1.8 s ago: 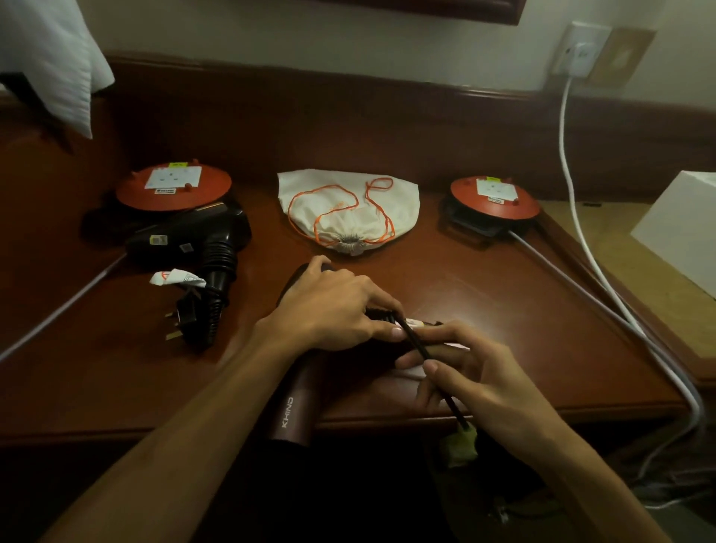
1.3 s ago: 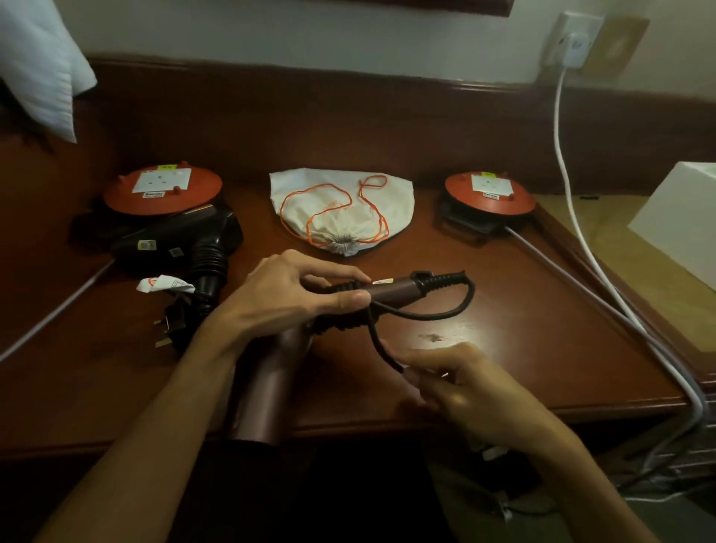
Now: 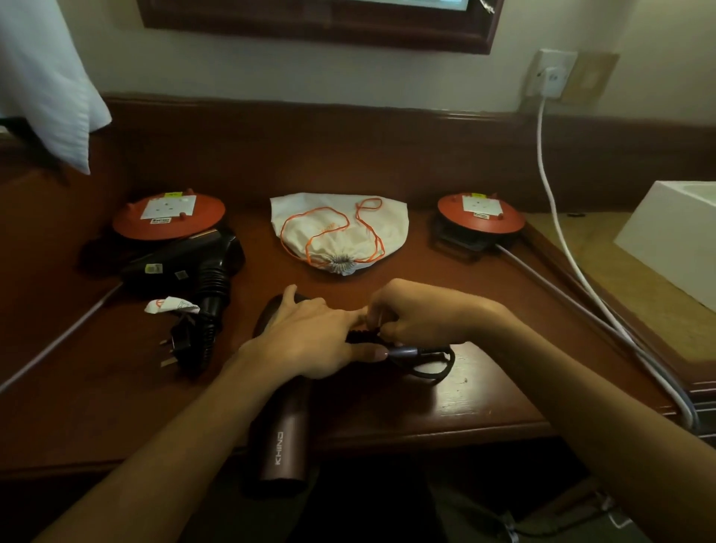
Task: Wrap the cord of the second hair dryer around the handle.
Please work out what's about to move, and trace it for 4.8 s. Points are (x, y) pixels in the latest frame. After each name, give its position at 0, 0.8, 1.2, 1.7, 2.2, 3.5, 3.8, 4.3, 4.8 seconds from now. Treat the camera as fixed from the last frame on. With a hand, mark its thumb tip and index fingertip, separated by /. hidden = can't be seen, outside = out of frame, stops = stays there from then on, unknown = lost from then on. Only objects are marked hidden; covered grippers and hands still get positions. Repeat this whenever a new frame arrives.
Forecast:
purple-brown hair dryer: (289, 394) (292, 394) (294, 391) (293, 376) (288, 359) (276, 330) (274, 332) (275, 380) (277, 364)
left hand: (389, 345)/(381, 316) (400, 349)/(383, 334) (401, 347)/(387, 328) (399, 345)/(398, 320) (385, 333)/(382, 324) (370, 320)/(365, 311) (369, 317)/(364, 309) (411, 326)/(406, 301) (403, 330)/(411, 305)
right hand: (386, 325)/(372, 330) (415, 294)/(404, 272) (441, 354)/(436, 341) (433, 351)/(445, 329) (433, 337)/(430, 313) (408, 336)/(409, 295) (404, 338)/(406, 290) (414, 330)/(413, 305) (416, 309)/(412, 305)

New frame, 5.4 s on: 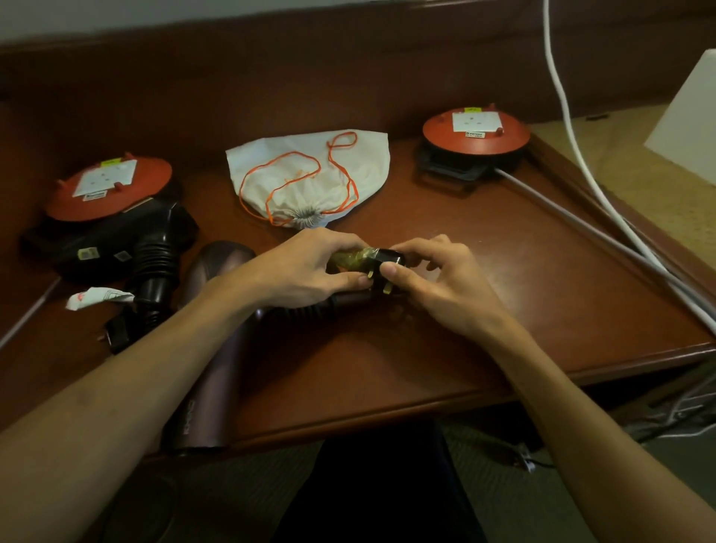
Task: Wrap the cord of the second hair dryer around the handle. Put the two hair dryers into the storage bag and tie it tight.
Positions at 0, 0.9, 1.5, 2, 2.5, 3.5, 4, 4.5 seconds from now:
purple-brown hair dryer: (226, 353) (251, 349) (250, 365) (251, 359) (249, 358) (258, 331) (318, 242) (399, 218)
left hand: (373, 278)/(376, 264) (394, 275)/(398, 249) (389, 289)/(394, 238) (387, 288)/(400, 248) (390, 289)/(397, 249) (324, 268)/(290, 192) (325, 275)/(299, 201) (386, 246)/(378, 182)
right hand: (386, 268)/(384, 255) (408, 243)/(396, 243) (405, 240)/(395, 245) (402, 296)/(394, 237) (391, 273)/(397, 232) (395, 297)/(407, 241) (407, 310)/(429, 253) (408, 280)/(402, 204)

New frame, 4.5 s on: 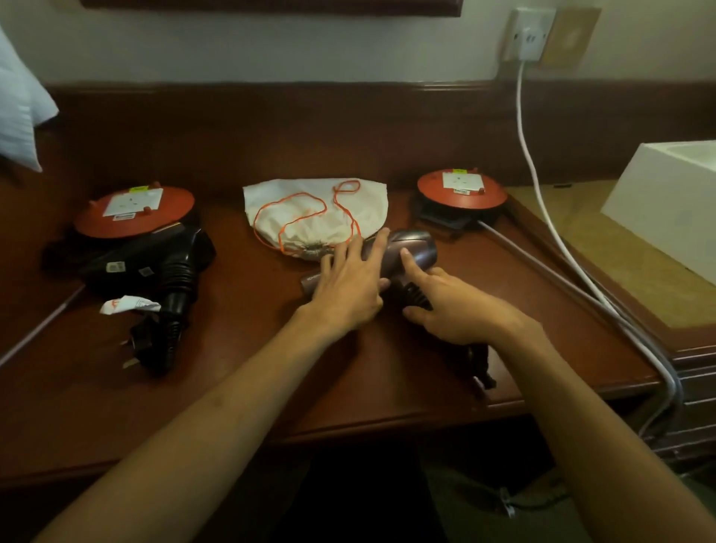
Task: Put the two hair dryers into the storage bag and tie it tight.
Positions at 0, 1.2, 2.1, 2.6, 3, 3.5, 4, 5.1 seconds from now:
purple-brown hair dryer: (397, 255) (452, 236) (485, 232) stops
left hand: (385, 278)/(381, 224) (334, 255)/(322, 235) (309, 261)/(307, 247) (301, 256)/(301, 245) (283, 259)/(284, 253) (269, 235)/(273, 231) (261, 250)/(279, 219) (223, 230)/(210, 216)
right hand: (404, 308)/(401, 244) (431, 251)/(450, 208) (312, 254)/(323, 246) (324, 249)/(333, 245) (346, 248)/(353, 243) (361, 231)/(348, 232) (352, 250)/(352, 210) (387, 226)/(390, 217)

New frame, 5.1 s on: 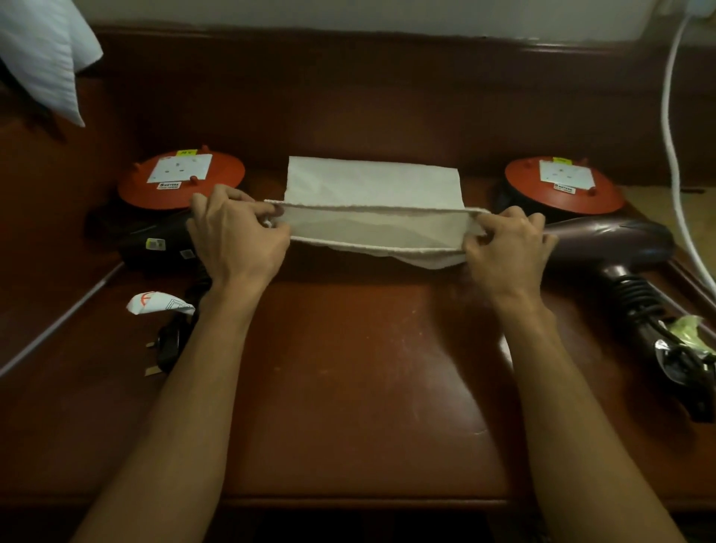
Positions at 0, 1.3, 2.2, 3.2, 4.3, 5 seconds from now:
purple-brown hair dryer: (610, 251) (610, 251) (602, 253) (465, 281) (464, 249) (464, 239)
white drawstring bag with orange cord: (376, 210) (378, 229) (395, 231) (392, 262) (415, 293) (427, 306)
left hand: (276, 215)/(263, 196) (299, 232)/(308, 223) (418, 243)/(414, 242) (464, 219)/(464, 214) (516, 186)/(511, 185) (505, 202)/(498, 202)
right hand: (475, 228)/(478, 216) (479, 283)/(470, 272) (595, 283)/(651, 218) (494, 379)/(493, 280) (465, 318)/(484, 259) (465, 280)/(482, 259)

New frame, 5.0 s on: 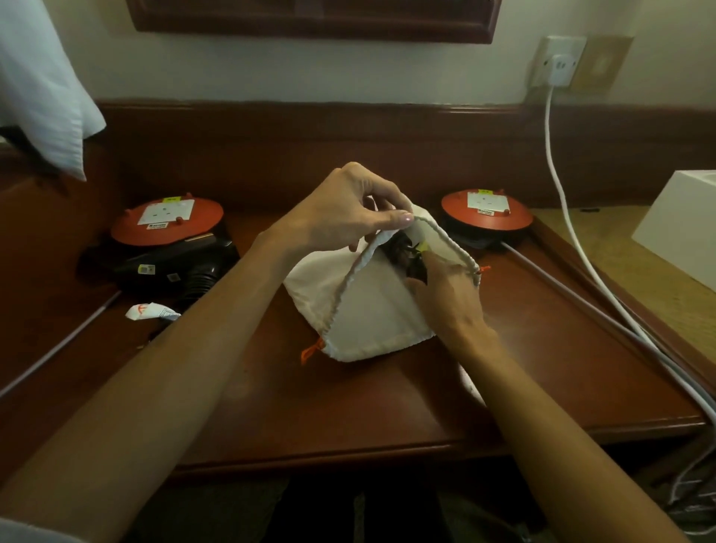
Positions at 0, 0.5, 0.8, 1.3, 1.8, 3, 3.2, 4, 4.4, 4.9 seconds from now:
black hair dryer: (190, 271) (190, 271) (190, 271) (190, 271) (190, 271) (192, 262) (217, 227) (425, 236) (354, 291) (357, 297)
white drawstring bag with orange cord: (364, 291) (365, 265) (355, 267) (353, 264) (351, 269) (348, 266) (348, 266) (344, 269) (371, 246) (375, 250)
left hand: (412, 215)/(411, 217) (408, 293)/(377, 265) (403, 305)/(379, 266) (368, 307)/(348, 262) (364, 315)/(349, 265) (218, 284)/(186, 265) (246, 251)/(210, 232) (332, 311)/(330, 310) (320, 224)/(329, 224) (322, 209)/(322, 202)
right hand: (406, 283)/(419, 266) (422, 260)/(424, 224) (407, 278)/(411, 236) (402, 279)/(415, 245) (377, 288)/(379, 260) (382, 272)/(385, 268) (339, 296)/(337, 282) (445, 277)/(434, 239) (394, 341)/(382, 288) (371, 356)/(362, 290)

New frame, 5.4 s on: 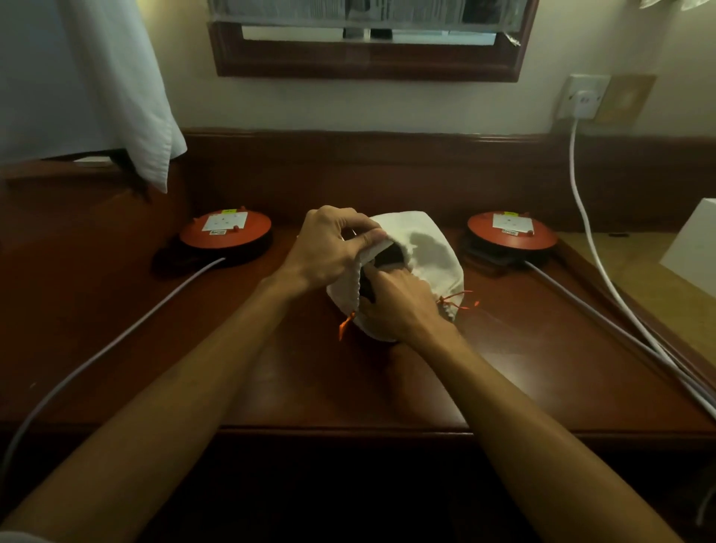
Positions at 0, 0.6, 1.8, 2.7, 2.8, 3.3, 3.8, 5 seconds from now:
black hair dryer: (383, 262) (367, 307) hidden hidden hidden hidden hidden hidden
white drawstring bag with orange cord: (412, 260) (391, 265) (378, 267) (374, 266) (375, 266) (376, 260) stops
left hand: (382, 233)/(381, 228) (381, 272)/(380, 275) (281, 318)/(280, 315) (315, 315)/(309, 318) (316, 316)/(309, 321) (285, 312)/(283, 310) (344, 310)/(324, 283) (283, 295)/(279, 300)
right hand: (357, 296)/(364, 274) (364, 324)/(385, 298) (482, 318)/(478, 318) (442, 319)/(444, 317) (441, 320)/(443, 328) (474, 315)/(474, 324) (416, 313)/(421, 323) (455, 305)/(457, 320)

